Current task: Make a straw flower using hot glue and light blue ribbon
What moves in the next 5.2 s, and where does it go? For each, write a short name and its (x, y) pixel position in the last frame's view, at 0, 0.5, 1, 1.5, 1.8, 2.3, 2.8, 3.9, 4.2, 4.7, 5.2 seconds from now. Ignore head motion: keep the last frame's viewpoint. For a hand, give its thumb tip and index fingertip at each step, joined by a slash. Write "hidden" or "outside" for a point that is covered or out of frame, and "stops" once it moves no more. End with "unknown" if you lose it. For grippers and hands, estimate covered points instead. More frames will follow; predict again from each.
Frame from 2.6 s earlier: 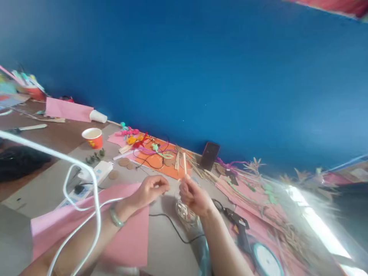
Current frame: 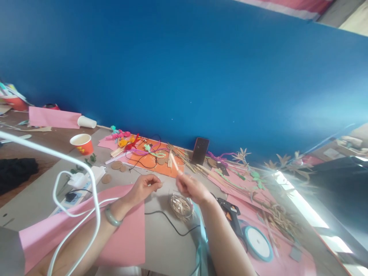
black-handled scissors: (214, 197) (214, 197) (214, 197) (214, 197) (200, 199) (210, 206) (192, 219) (156, 214) (158, 213) (166, 208) (166, 195)
short pale straw piece: (162, 183) (162, 174) (160, 188) (164, 185) (163, 183) (161, 182) (161, 182) (161, 184) (161, 185) (163, 190) (166, 191)
left hand: (162, 184)/(159, 187) (160, 180)/(158, 183) (166, 195)/(165, 189) (165, 190)/(163, 189) (164, 187)/(163, 189) (162, 183)/(161, 186) (161, 181)/(160, 184) (162, 183)/(161, 187) (163, 184)/(161, 188) (162, 185)/(161, 185) (165, 193)/(163, 193)
right hand: (179, 170)/(183, 190) (200, 178)/(200, 171) (168, 183)/(172, 187) (196, 193)/(195, 191) (208, 201)/(208, 197) (221, 210)/(223, 209) (195, 210)/(201, 215) (167, 211)/(175, 217) (168, 212)/(175, 218) (178, 203)/(171, 207) (167, 193)/(167, 191)

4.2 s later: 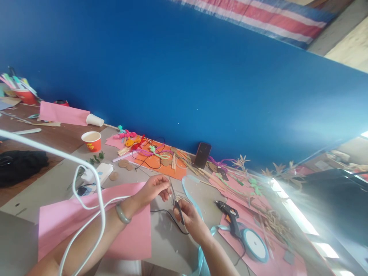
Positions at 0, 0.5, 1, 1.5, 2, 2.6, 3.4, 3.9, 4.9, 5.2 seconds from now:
black-handled scissors: (177, 205) (191, 198) (186, 189) (188, 188) (185, 189) (182, 201) (185, 198) (185, 194) (231, 189) (228, 195)
short pale straw piece: (170, 184) (171, 189) (173, 190) (169, 185) (165, 180) stops
left hand: (172, 183)/(169, 187) (171, 184)/(168, 185) (174, 192)/(171, 192) (170, 181)/(167, 189) (172, 186)/(169, 188) (169, 186)/(169, 187) (171, 186)/(168, 189) (168, 180)/(170, 187) (167, 182)/(163, 181) (167, 182)/(163, 182)
right hand: (175, 210)/(181, 216) (186, 202)/(179, 205) (175, 192)/(174, 190) (177, 190)/(176, 192) (178, 189)/(179, 195) (184, 208)/(190, 209) (187, 202)/(192, 209) (181, 198)/(187, 206) (228, 189)/(233, 196) (228, 191)/(234, 198)

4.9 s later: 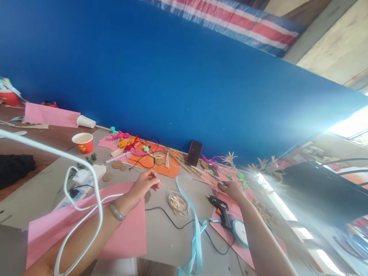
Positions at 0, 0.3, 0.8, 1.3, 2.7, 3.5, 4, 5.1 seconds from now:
short pale straw piece: (156, 176) (157, 177) (160, 182) (163, 181) (148, 163) (146, 161) (146, 161) (151, 164)
left hand: (161, 179)/(157, 179) (160, 179)/(157, 180) (163, 181)/(158, 179) (164, 185)/(161, 184) (150, 166)/(148, 166) (148, 165)/(146, 165) (148, 164)/(145, 166) (153, 166)/(151, 168)
right hand: (218, 184)/(223, 190) (218, 186)/(224, 192) (162, 185)/(163, 185) (168, 182)/(167, 186) (179, 182)/(178, 178) (153, 175)/(151, 179) (157, 173)/(155, 175) (157, 171)/(158, 175)

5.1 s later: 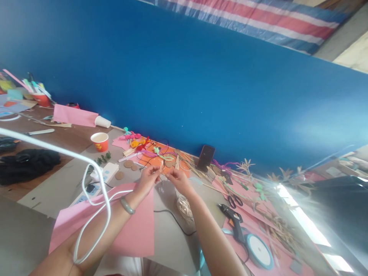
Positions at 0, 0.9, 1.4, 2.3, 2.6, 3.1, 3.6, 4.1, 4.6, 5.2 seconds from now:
short pale straw piece: (161, 166) (166, 170) stops
left hand: (163, 169)/(161, 170) (167, 173)/(163, 174) (169, 175)/(166, 177) (170, 177)/(165, 178) (169, 177)/(165, 178) (167, 176)/(164, 177) (167, 178)/(166, 179) (168, 177)/(166, 179) (169, 177)/(164, 178) (169, 176)/(163, 177)

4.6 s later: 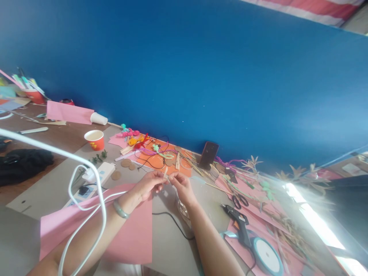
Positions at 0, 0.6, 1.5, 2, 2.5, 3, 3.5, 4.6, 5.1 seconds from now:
left hand: (168, 178)/(162, 178) (168, 177)/(162, 177) (168, 177)/(168, 179) (169, 177)/(168, 175) (168, 179)/(168, 172) (168, 176)/(165, 167) (168, 175)/(167, 173) (169, 177)/(168, 182) (169, 178)/(168, 181)

